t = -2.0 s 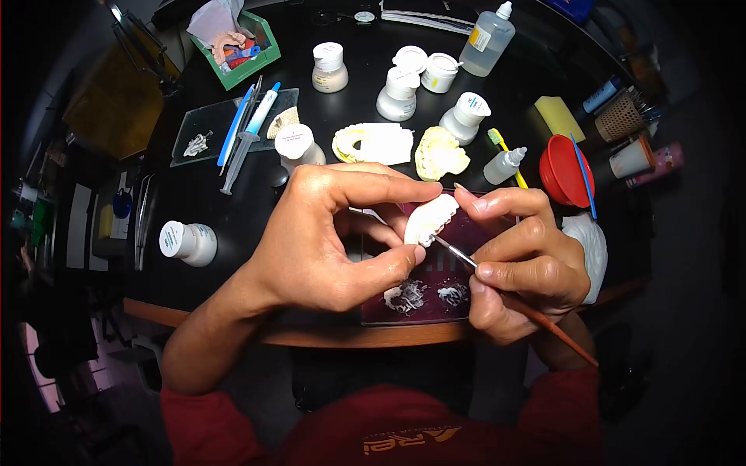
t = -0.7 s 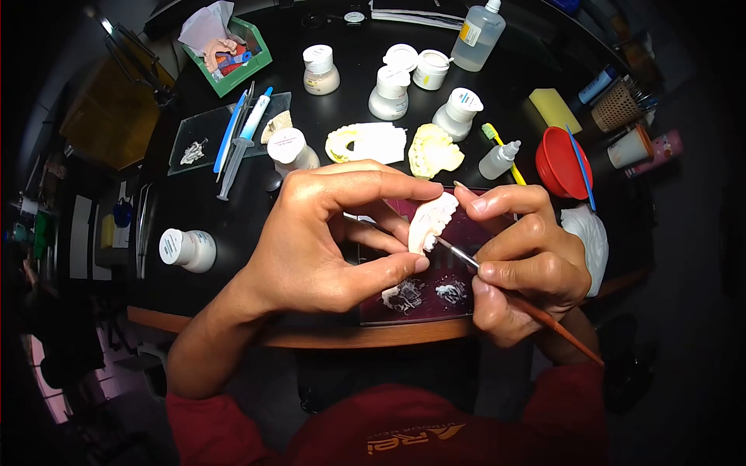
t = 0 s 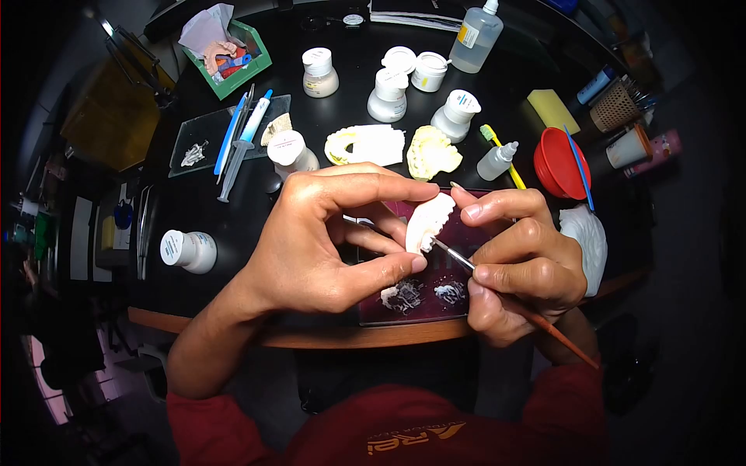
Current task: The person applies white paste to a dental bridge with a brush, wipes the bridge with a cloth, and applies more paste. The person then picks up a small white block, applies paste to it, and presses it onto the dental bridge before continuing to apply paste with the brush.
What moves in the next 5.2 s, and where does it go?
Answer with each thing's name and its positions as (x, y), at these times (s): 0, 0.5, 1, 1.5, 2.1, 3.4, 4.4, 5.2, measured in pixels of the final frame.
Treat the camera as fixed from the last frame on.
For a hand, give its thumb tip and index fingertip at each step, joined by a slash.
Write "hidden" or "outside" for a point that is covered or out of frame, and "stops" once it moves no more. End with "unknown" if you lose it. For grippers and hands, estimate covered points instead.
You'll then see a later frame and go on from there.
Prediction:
fine brush with brown wooden handle: (515, 304) (524, 294) (524, 293) (523, 294) (521, 298) (516, 306) (528, 290) (523, 294)
right hand: (472, 275)/(481, 276) (485, 273)/(484, 268) (484, 272)/(486, 270) (483, 271)/(484, 268) (477, 274)/(482, 272) (471, 277)/(477, 279) (488, 272)/(489, 262) (481, 269)/(481, 264)

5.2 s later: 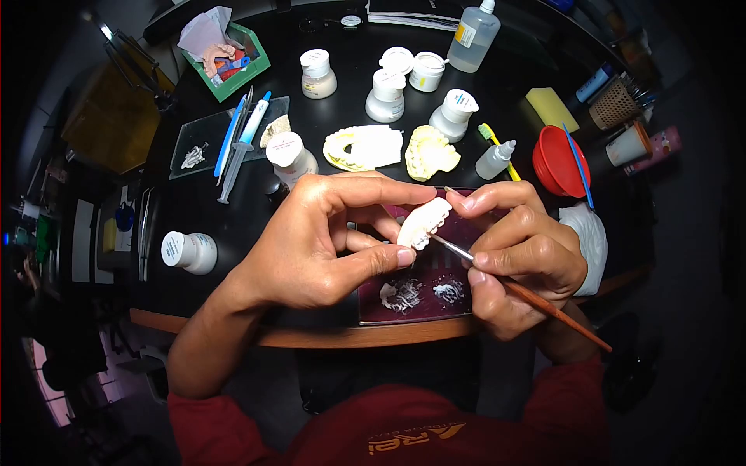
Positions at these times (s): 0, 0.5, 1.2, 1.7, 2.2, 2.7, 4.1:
pale plaster dental model with bridge: (423, 224) (421, 223) (422, 223) (424, 228) (422, 226) (421, 225) (429, 198)
fine brush with brown wooden handle: (521, 292) (518, 295) (514, 303) (516, 302) (513, 306) (515, 305) (535, 239)
left hand: (401, 259)/(428, 197) (399, 257)/(424, 200) (401, 259)/(426, 197) (405, 261)/(429, 203) (408, 259)/(429, 201) (406, 260)/(431, 197) (399, 198)/(393, 184)
right hand: (479, 268)/(478, 262) (474, 268)/(474, 265) (472, 276)/(472, 273) (474, 278)/(476, 273) (466, 277)/(470, 274) (469, 276)/(470, 275) (461, 223)/(485, 204)

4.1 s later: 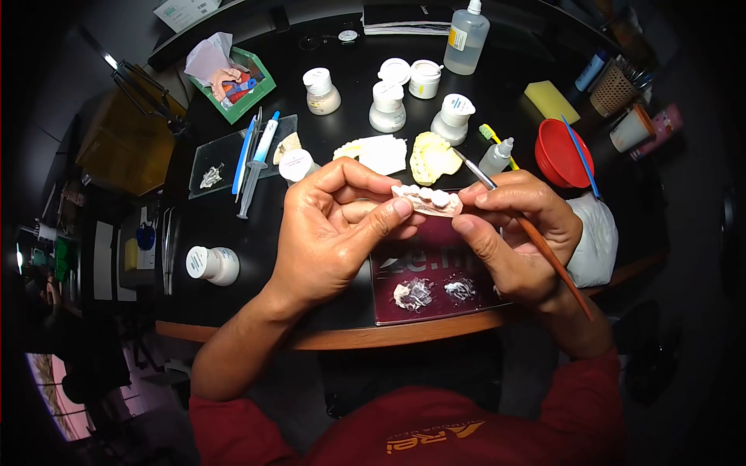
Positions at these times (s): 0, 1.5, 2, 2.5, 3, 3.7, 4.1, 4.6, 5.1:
pale plaster dental model with bridge: (428, 200) (416, 215) (419, 213) (410, 206) (422, 224) (423, 234) stops
fine brush with brown wooden handle: (530, 231) (655, 186) (658, 274) (504, 312) (510, 265) (517, 277) stops
left hand: (400, 203)/(395, 191) (426, 258)/(425, 181) (424, 258)/(424, 178) (417, 248)/(417, 172) (419, 266)/(430, 195) (419, 273)/(435, 202) stops
right hand: (459, 221)/(479, 202) (627, 172)/(627, 169) (646, 266)/(644, 252) (482, 307)/(479, 295) (479, 252)/(477, 239) (478, 257)/(481, 249) (472, 251)/(484, 248) (479, 255)/(476, 251) (477, 256)/(476, 251)

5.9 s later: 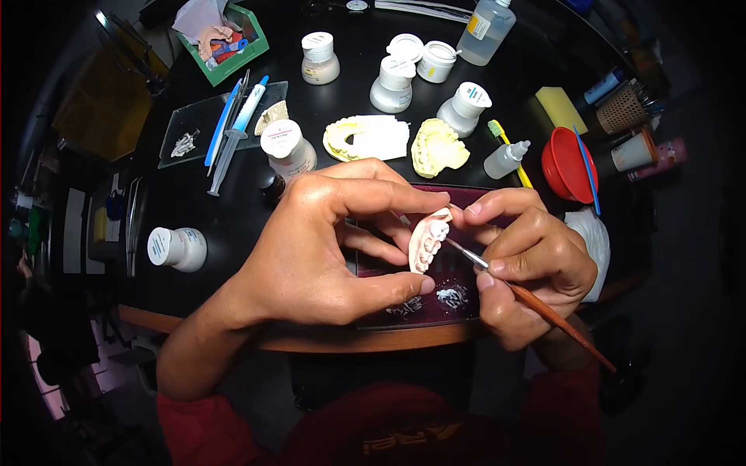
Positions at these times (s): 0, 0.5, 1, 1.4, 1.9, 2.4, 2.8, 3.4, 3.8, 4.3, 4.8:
fine brush with brown wooden handle: (533, 302) (531, 304) (532, 301) (531, 304) (534, 299) (530, 303) (529, 306) (532, 310) (523, 315) stops

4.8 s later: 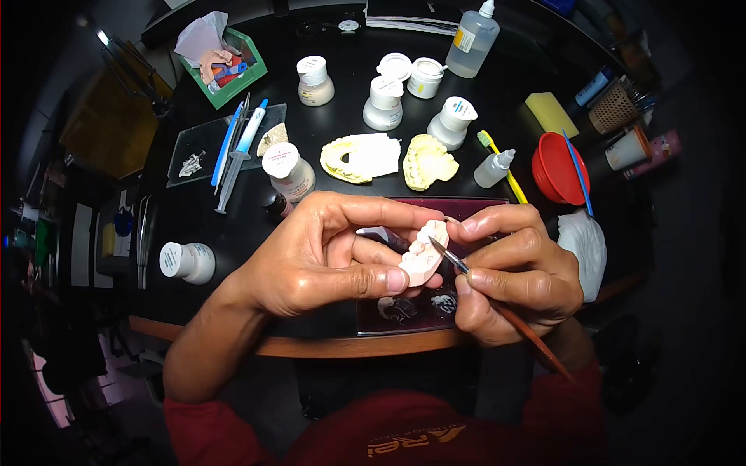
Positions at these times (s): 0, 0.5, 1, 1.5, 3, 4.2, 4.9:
left hand: (398, 281)/(428, 213) (396, 281)/(427, 215) (397, 278)/(431, 217) (396, 282)/(431, 214) (399, 293)/(433, 218) (398, 295)/(435, 220) (401, 301)/(435, 221)
right hand: (457, 284)/(470, 278) (451, 293)/(465, 285) (453, 290)/(466, 286) (455, 290)/(470, 284) (459, 290)/(475, 285) (467, 286)/(488, 287) (466, 288)/(485, 288)

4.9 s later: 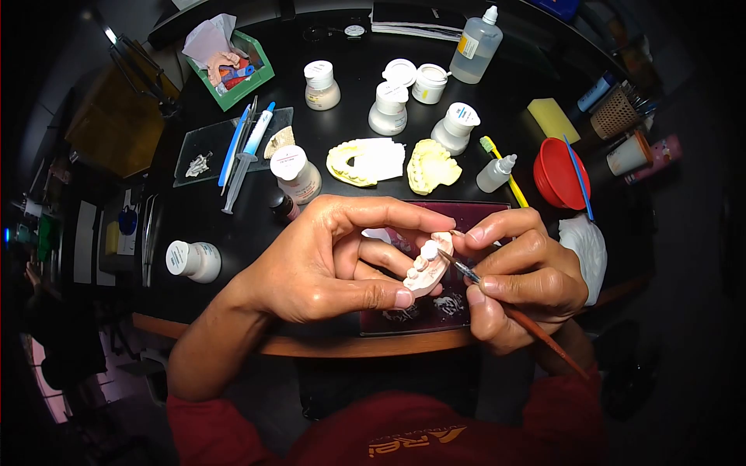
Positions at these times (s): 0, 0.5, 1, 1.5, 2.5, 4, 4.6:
pale plaster dental model with bridge: (429, 264) (431, 265) (431, 255) (422, 222) (449, 236) (416, 221) (419, 230)
fine brush with brown wooden handle: (518, 317) (519, 311) (523, 306) (498, 285) (516, 261) (644, 269) (571, 249)
left hand: (405, 300)/(438, 224) (408, 299)/(441, 221) (413, 288)/(433, 208) (420, 255)/(410, 190) (416, 270)/(428, 211) (410, 263)/(418, 190) (413, 266)/(424, 204)
right hand: (468, 288)/(486, 288) (471, 280)/(492, 282) (480, 275)/(496, 275) (435, 272)/(459, 244) (469, 232)/(482, 217) (624, 255)/(628, 250) (536, 255)/(534, 232)

